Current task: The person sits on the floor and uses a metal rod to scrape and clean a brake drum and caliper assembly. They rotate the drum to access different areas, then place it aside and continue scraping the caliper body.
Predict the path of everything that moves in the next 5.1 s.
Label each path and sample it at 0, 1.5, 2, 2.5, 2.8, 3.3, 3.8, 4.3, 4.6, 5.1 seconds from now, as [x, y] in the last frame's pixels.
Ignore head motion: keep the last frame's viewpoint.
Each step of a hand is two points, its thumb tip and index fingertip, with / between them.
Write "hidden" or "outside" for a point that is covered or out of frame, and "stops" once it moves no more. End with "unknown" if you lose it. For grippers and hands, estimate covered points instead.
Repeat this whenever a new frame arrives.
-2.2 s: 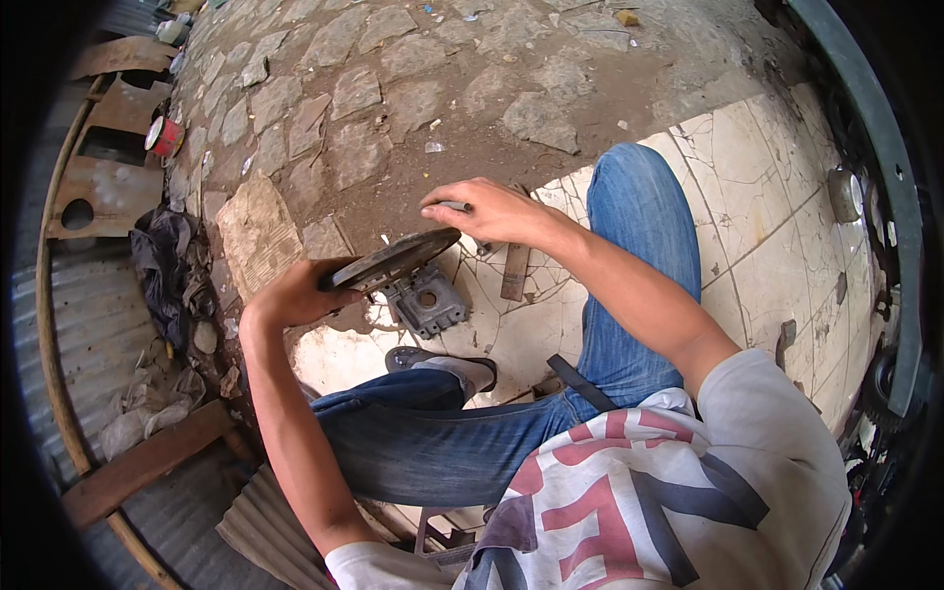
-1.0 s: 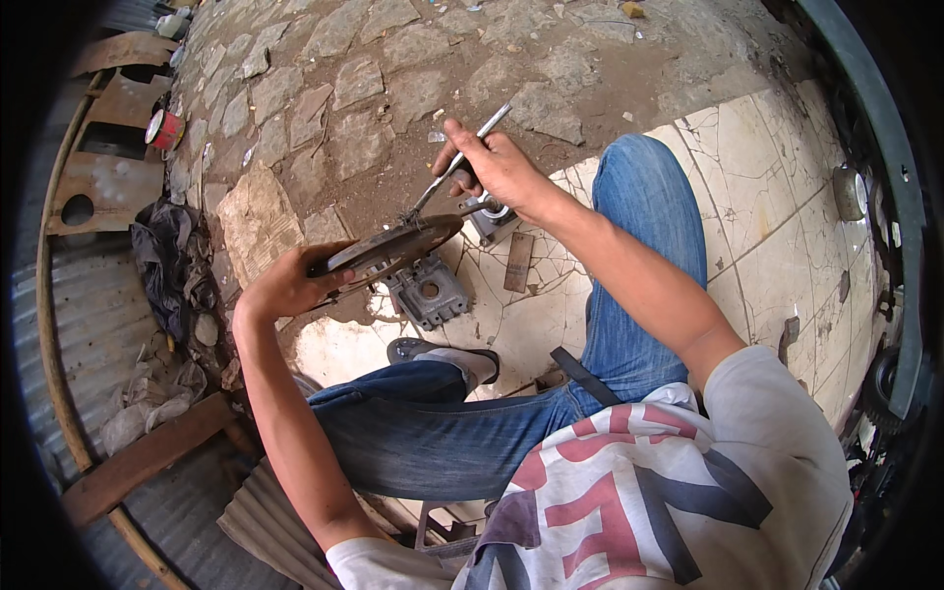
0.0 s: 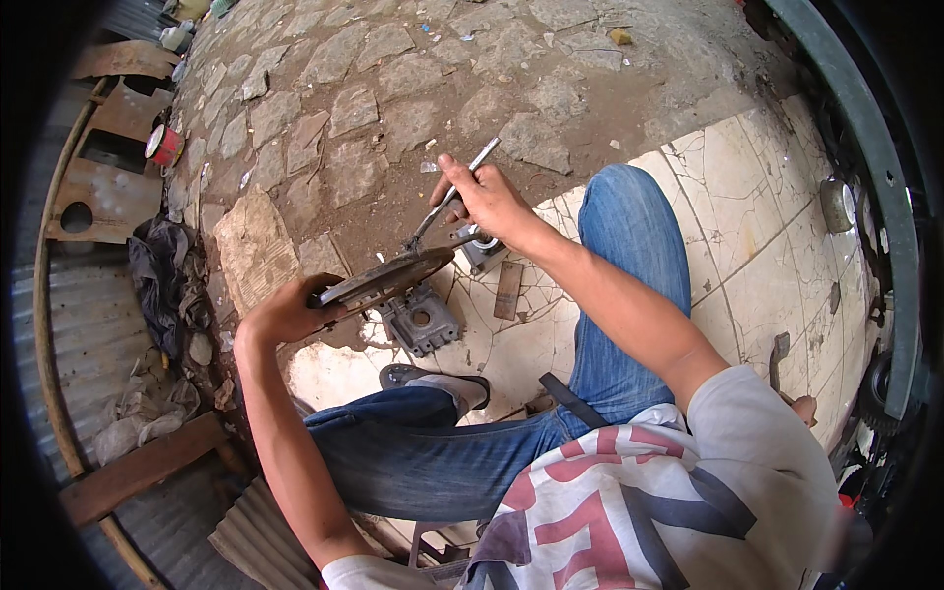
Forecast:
thin metal scraping rod: [453, 193] [440, 193] [440, 194] [437, 197] [438, 198] [439, 200] [436, 205] [433, 214] [432, 218] [434, 207]
left hand: [343, 312]/[338, 284] [339, 318]/[329, 297] [339, 317]/[331, 298] [341, 318]/[338, 287] [342, 319]/[336, 276] [339, 324]/[325, 275] [335, 328]/[316, 279] [338, 325]/[321, 278] [339, 322]/[325, 282] [341, 322]/[329, 301]
right hand: [443, 159]/[438, 207] [442, 165]/[412, 198] [438, 169]/[413, 199] [437, 172]/[413, 201] [434, 174]/[412, 202] [436, 173]/[413, 203] [431, 179]/[413, 212] [426, 185]/[408, 228] [421, 194]/[410, 234] [439, 164]/[416, 215]

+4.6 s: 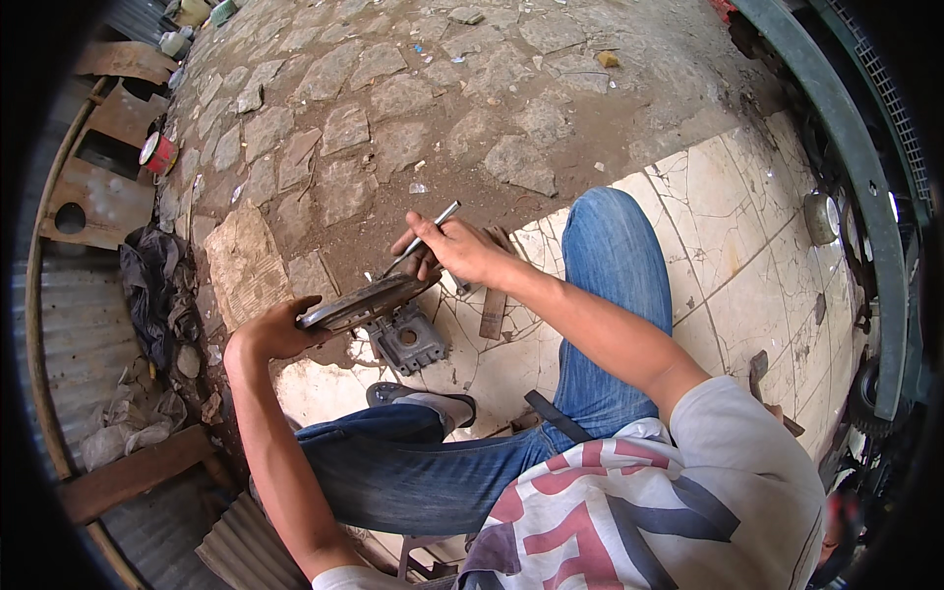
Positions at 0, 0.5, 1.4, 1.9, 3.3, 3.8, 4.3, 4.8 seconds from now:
thin metal scraping rod: [420, 239] [422, 228] [431, 219] [435, 222] [434, 222] [438, 213] stops
left hand: [328, 339]/[315, 299] [330, 339]/[318, 318] [330, 339]/[313, 327] [327, 338]/[314, 325] [342, 326]/[319, 294] [340, 330]/[323, 322] [340, 341]/[322, 328] [339, 337]/[315, 325]
right hand: [410, 216]/[399, 254] [428, 187]/[405, 236] [416, 199]/[407, 235] [408, 230]/[401, 245] [410, 223]/[407, 245] [413, 214]/[411, 237] [411, 216]/[411, 239] [417, 211]/[410, 230]

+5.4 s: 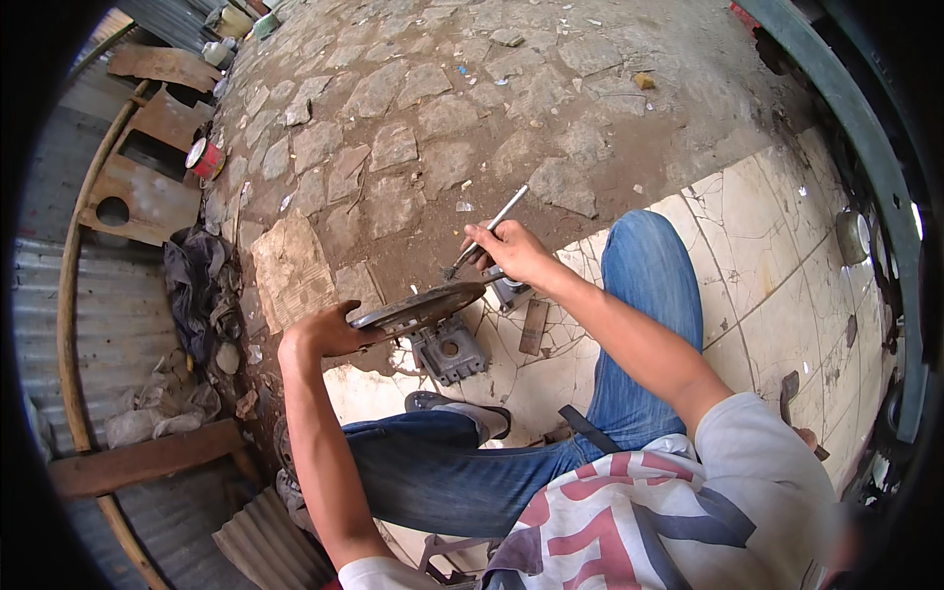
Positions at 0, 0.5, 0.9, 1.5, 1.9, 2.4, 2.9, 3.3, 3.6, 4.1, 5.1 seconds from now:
round metal disc (brake drum plate): [419, 310] [413, 308] [416, 309] [407, 313] [404, 314] [400, 314] [409, 314] stops
left hand: [382, 335]/[354, 307] [379, 327]/[347, 309] [377, 339]/[357, 317] [348, 359]/[334, 308] [333, 354]/[326, 315] [328, 356]/[313, 327] [327, 345]/[335, 330] [327, 344]/[337, 331] [331, 343]/[341, 313] [357, 346]/[346, 307] [354, 344]/[345, 329]
right hand: [466, 228]/[466, 252] [465, 232]/[461, 253] [462, 234]/[460, 256] [472, 215]/[460, 242] [478, 206]/[461, 234] [479, 205]/[460, 229] [485, 207]/[470, 230] [480, 209]/[466, 233] [479, 212]/[466, 235] [473, 221]/[462, 247] [459, 240]/[457, 254]

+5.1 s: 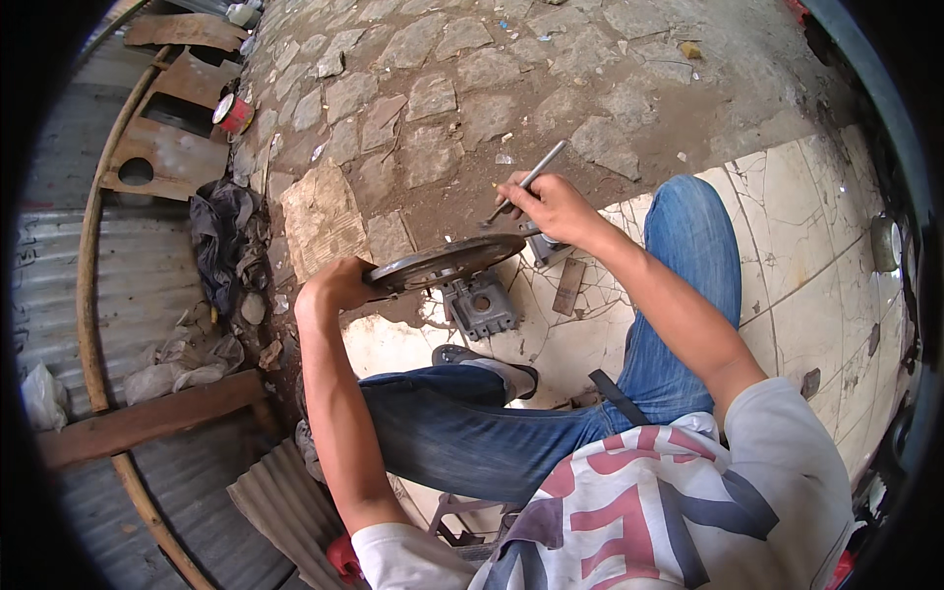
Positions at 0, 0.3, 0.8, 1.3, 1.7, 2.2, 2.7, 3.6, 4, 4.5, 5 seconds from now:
thin metal scraping rod: [525, 183] [523, 190] [530, 178] [528, 178] [528, 176] [529, 173] [530, 175] [529, 172] [523, 179] [509, 206] [509, 216]
left hand: [385, 295]/[376, 280] [384, 296]/[372, 283] [383, 297]/[376, 277] [385, 295]/[378, 277] [381, 296]/[374, 272] [383, 294]/[377, 274] [388, 305]/[382, 272] [397, 300]/[389, 268] [396, 299]/[390, 272] [396, 301]/[392, 267] [397, 300]/[395, 256]
right hand: [501, 191]/[498, 206] [502, 192]/[500, 209] [510, 179]/[514, 200] [508, 182]/[507, 202] [508, 179]/[508, 201] [509, 175]/[512, 197] [509, 174]/[512, 199] [508, 173]/[508, 196] [503, 183]/[503, 202] [488, 217]/[480, 223] [487, 225]/[474, 225]

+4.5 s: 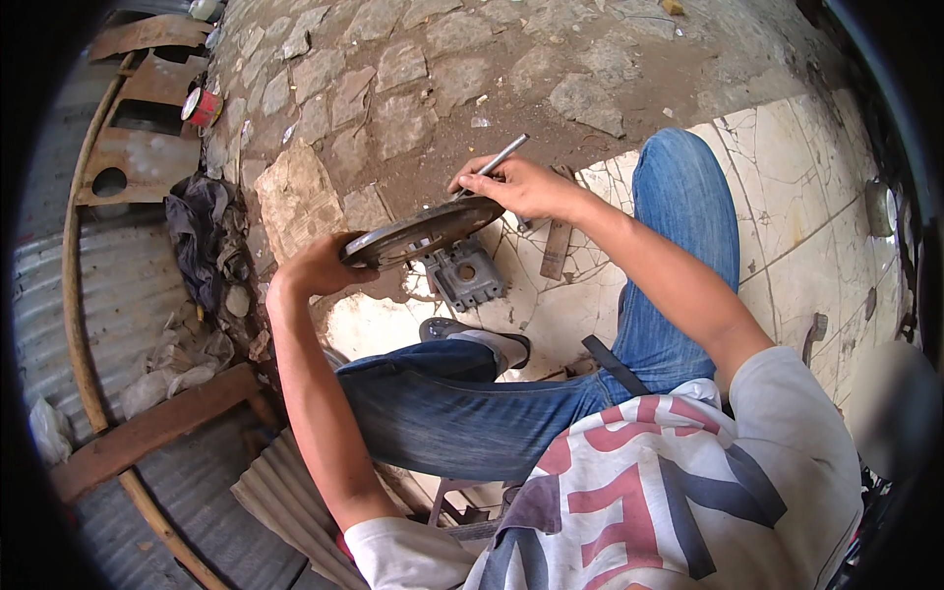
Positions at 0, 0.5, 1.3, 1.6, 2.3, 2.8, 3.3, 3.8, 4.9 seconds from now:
thin metal scraping rod: [487, 168] [486, 178] [488, 148] [483, 174] [508, 146] [516, 154] [530, 154] [521, 164] [526, 117]
right hand: [464, 182]/[456, 188] [462, 190]/[449, 191] [468, 153]/[448, 148] [467, 180]/[455, 181] [493, 142]/[486, 142] [506, 148]/[501, 153] [515, 173]/[504, 147] [532, 156]/[530, 151] [515, 139]/[523, 140]

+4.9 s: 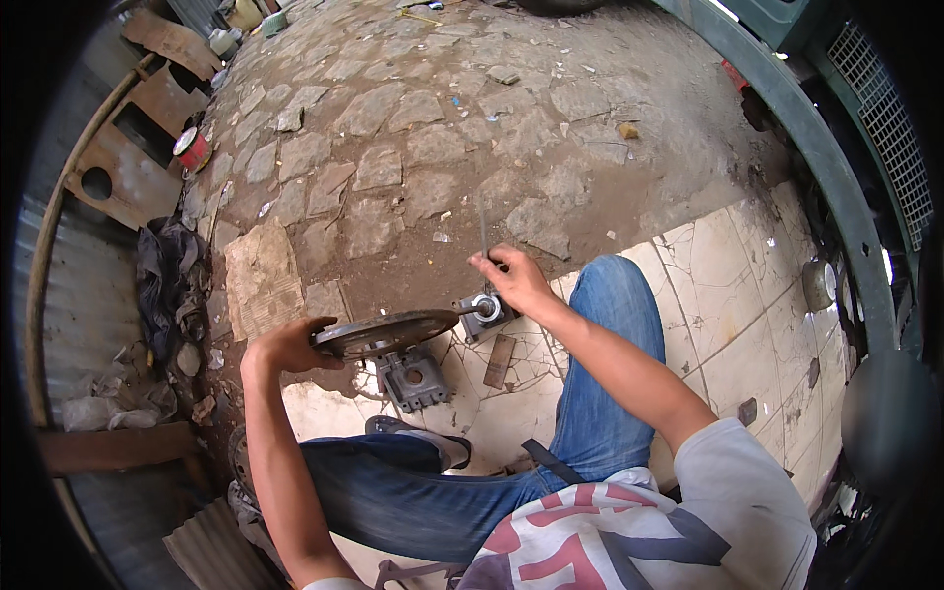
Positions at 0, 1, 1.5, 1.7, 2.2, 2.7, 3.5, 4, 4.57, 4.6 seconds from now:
thin metal scraping rod: [485, 242] [482, 267] [481, 294] [480, 294] [483, 289] [490, 284] [490, 279] [484, 265] stops
right hand: [474, 262]/[479, 262] [470, 275]/[469, 270] [476, 304]/[478, 294] [476, 302]/[481, 296] [482, 292]/[482, 290] [480, 286]/[497, 293] [483, 276]/[491, 282] [492, 241]/[483, 262] [502, 234]/[491, 258] [502, 233]/[490, 259]

